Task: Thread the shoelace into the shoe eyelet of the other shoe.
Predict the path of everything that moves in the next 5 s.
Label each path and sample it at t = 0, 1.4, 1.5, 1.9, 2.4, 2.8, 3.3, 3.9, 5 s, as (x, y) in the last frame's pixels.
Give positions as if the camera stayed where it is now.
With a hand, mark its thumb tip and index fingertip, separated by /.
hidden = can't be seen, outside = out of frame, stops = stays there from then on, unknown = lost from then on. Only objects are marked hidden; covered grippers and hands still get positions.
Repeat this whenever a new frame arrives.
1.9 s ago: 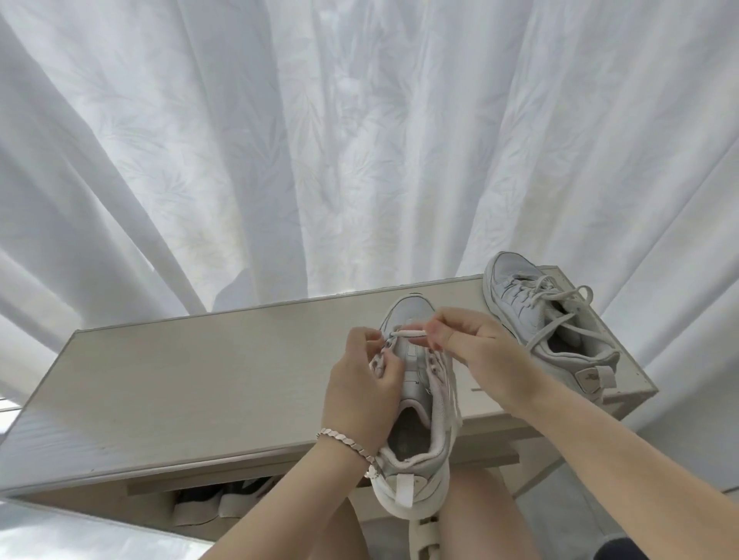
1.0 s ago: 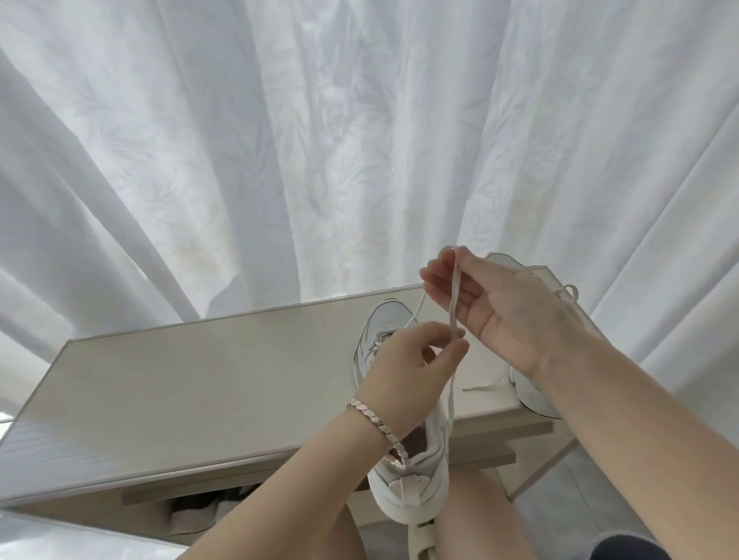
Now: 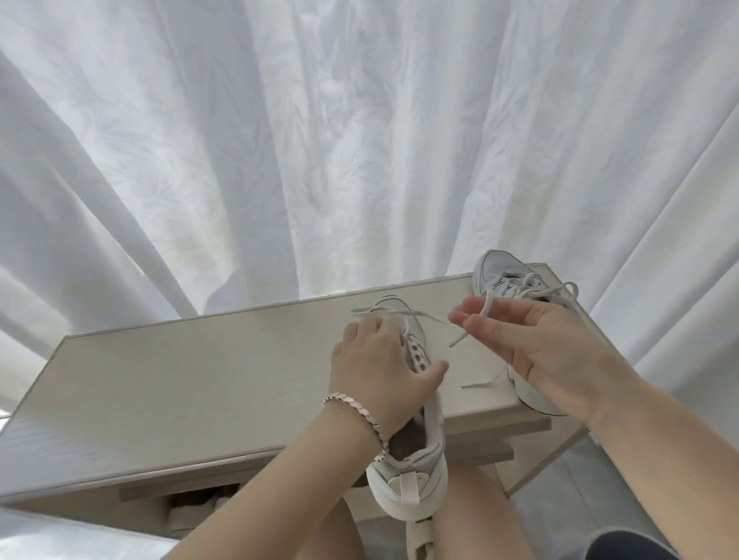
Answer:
white sneaker: (413, 421) (397, 408) (397, 407) (405, 411) (409, 413) (412, 411) (410, 411) (395, 406) (401, 377)
white shoelace: (445, 320) (421, 333) (421, 333) (425, 334) (431, 335) (434, 334) (434, 335) (399, 326) (474, 352)
left hand: (443, 352)/(406, 338) (426, 407)/(426, 373) (428, 407)/(426, 376) (434, 410)/(436, 375) (434, 411)/(439, 369) (428, 408)/(436, 374) (432, 404)/(434, 380) (434, 428)/(426, 373) (423, 382)/(415, 339)
right hand: (472, 320)/(458, 304) (408, 355)/(413, 361) (407, 354)/(412, 360) (410, 357)/(418, 364) (413, 377)/(432, 368) (409, 375)/(426, 373) (416, 380)/(420, 382) (410, 370)/(403, 370) (464, 252)/(474, 274)

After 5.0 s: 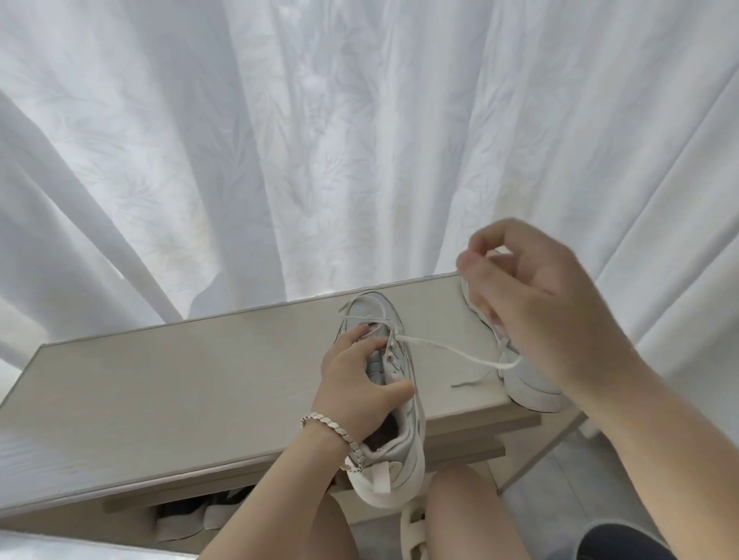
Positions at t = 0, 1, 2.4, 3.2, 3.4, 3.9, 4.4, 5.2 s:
white sneaker: (390, 379) (391, 380) (390, 383) (392, 380) (384, 410) (384, 410) (384, 410) (354, 424)
white shoelace: (462, 352) (483, 353) (420, 377) (466, 290) (445, 298) (415, 287) (399, 284) (316, 317)
left hand: (413, 382)/(404, 339) (409, 380)/(400, 333) (416, 385)/(411, 345) (432, 382)/(406, 334) (407, 325)/(426, 319) (410, 308)/(428, 323) (315, 349)/(332, 373) (283, 325)/(285, 307)
right hand: (450, 250)/(461, 273) (468, 272)/(512, 311) (418, 343)/(418, 348) (459, 267)/(428, 294) (443, 274)/(410, 270) (401, 300)/(382, 305) (441, 236)/(427, 243) (329, 374)/(347, 333)

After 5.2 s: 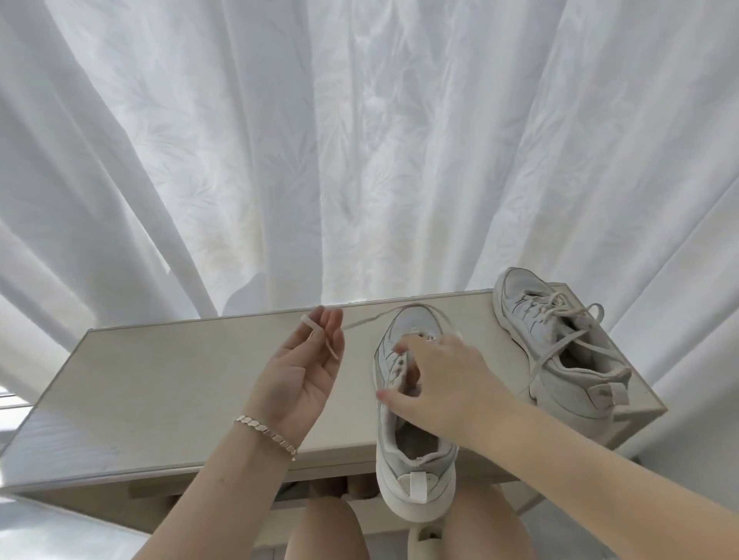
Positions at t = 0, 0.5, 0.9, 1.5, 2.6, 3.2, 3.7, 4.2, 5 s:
white sneaker: (410, 425) (424, 404) (420, 408) (419, 409) (426, 406) (439, 417) (456, 409) (452, 404) (446, 404)
white shoelace: (358, 322) (374, 327) (374, 325) (371, 326) (374, 326) (362, 371) (385, 344) (479, 357) (473, 350)
left hand: (327, 328)/(330, 310) (370, 369)/(366, 365) (392, 379)/(382, 375) (394, 386)/(396, 388) (404, 373)/(416, 372) (429, 402)/(411, 370) (465, 387)/(424, 337) (433, 386)/(429, 344) (433, 382)/(421, 332)
right hand: (370, 378)/(385, 340) (430, 382)/(411, 358) (422, 402)/(415, 385) (424, 404)/(417, 385) (418, 386)/(405, 371) (414, 365)/(416, 377) (421, 342)/(428, 349) (459, 311)/(458, 301) (442, 298)/(442, 303)

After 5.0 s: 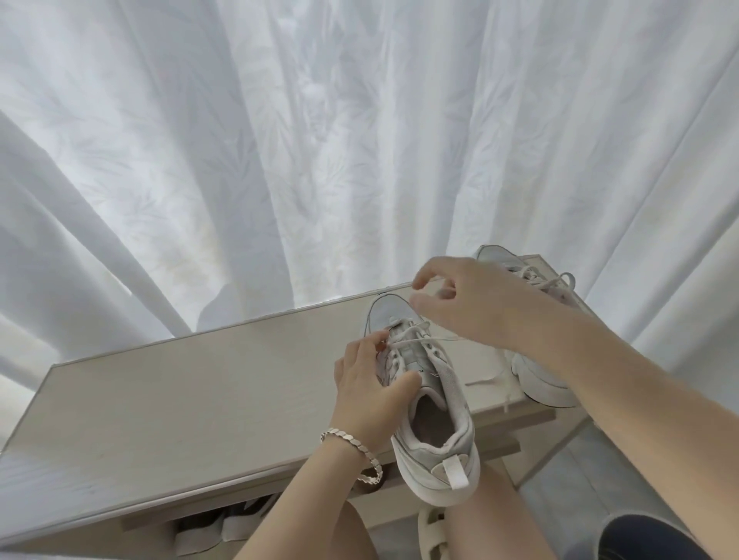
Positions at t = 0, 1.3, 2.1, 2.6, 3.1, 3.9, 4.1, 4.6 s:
white sneaker: (423, 397) (415, 399) (415, 399) (415, 399) (411, 398) (423, 415) stops
white shoelace: (445, 338) (396, 338) (381, 351) (452, 339) (365, 368) (393, 354) stops
left hand: (411, 375)/(395, 324) (348, 311)/(361, 315) (302, 348)/(318, 342) (397, 301)/(408, 282) (344, 317)/(368, 328) (384, 356)/(396, 358) (384, 356)/(389, 367) (388, 362)/(393, 372)
right hand: (407, 289)/(409, 293) (435, 339)/(443, 377) (422, 398)/(448, 386) (416, 348)/(439, 346) (402, 391)/(400, 353) (441, 386)/(446, 379) (430, 388)/(434, 382) (428, 389)/(434, 380)

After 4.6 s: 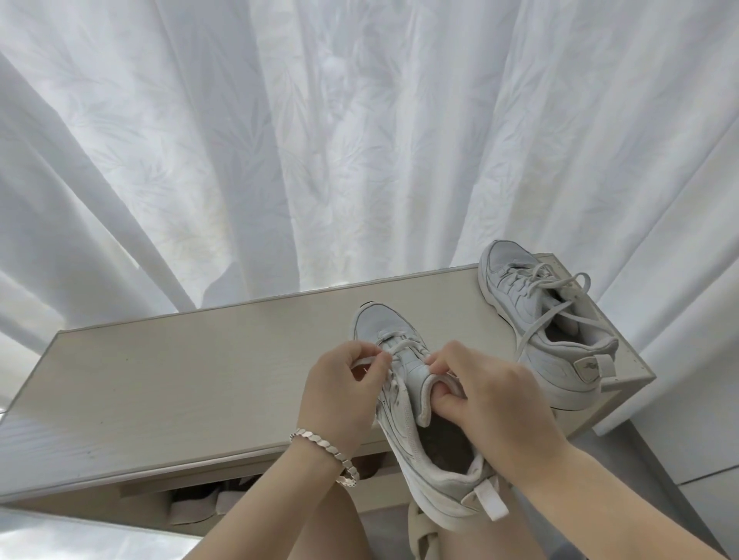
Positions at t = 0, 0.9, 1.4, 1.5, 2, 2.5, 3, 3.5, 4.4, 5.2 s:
white sneaker: (420, 409) (419, 409) (422, 409) (423, 413) (423, 414) (430, 408) (420, 410) (418, 410) (417, 414) (436, 410)
white shoelace: (398, 348) (394, 347) (419, 348) (418, 348) (413, 344) (481, 362) (444, 361) (484, 365) (428, 361) (470, 334)
left hand: (392, 350)/(397, 360) (384, 357)/(395, 339) (419, 343)/(421, 340) (445, 383)/(432, 345) (439, 389)/(418, 343) (432, 390)/(409, 336) (424, 391)/(397, 334) (423, 391)/(400, 339) (426, 404)/(406, 349) (438, 343)/(460, 345)
right hand: (431, 379)/(439, 371) (430, 382)/(436, 374) (426, 382)/(432, 376) (419, 388)/(421, 365) (412, 332)/(420, 342) (504, 327)/(501, 340) (433, 325)/(440, 352) (440, 352)/(446, 347) (422, 349)/(444, 374) (457, 298)/(418, 312)

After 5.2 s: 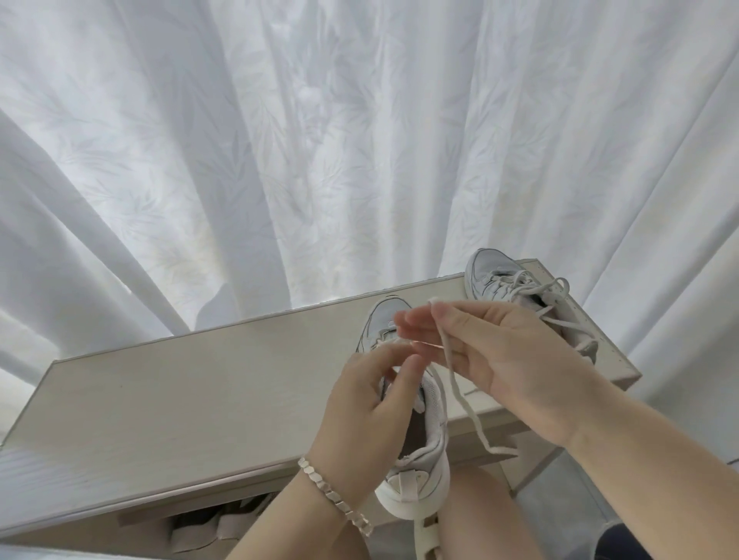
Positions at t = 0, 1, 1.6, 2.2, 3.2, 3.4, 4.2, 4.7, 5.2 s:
white sneaker: (425, 418) (425, 418) (425, 418) (425, 418) (399, 415) (397, 421) (400, 424) (396, 426) (400, 430)
white shoelace: (446, 346) (430, 325) (398, 344) (414, 362) (433, 353) (429, 361) (399, 362) stops
left hand: (420, 356)/(441, 356) (404, 379)/(422, 398) (401, 337)/(389, 392) (413, 365)/(404, 396) (381, 394)/(388, 390) (379, 404)/(386, 394) (387, 408)/(399, 385) (387, 405)/(398, 387) (397, 370)/(395, 354)
right hand: (431, 312)/(397, 327) (447, 264)/(436, 272) (399, 318)/(388, 290) (402, 333)/(394, 359) (405, 348)/(412, 359) (402, 357)/(410, 374) (405, 353)/(391, 367) (392, 361)/(392, 360) (391, 411)/(386, 350)

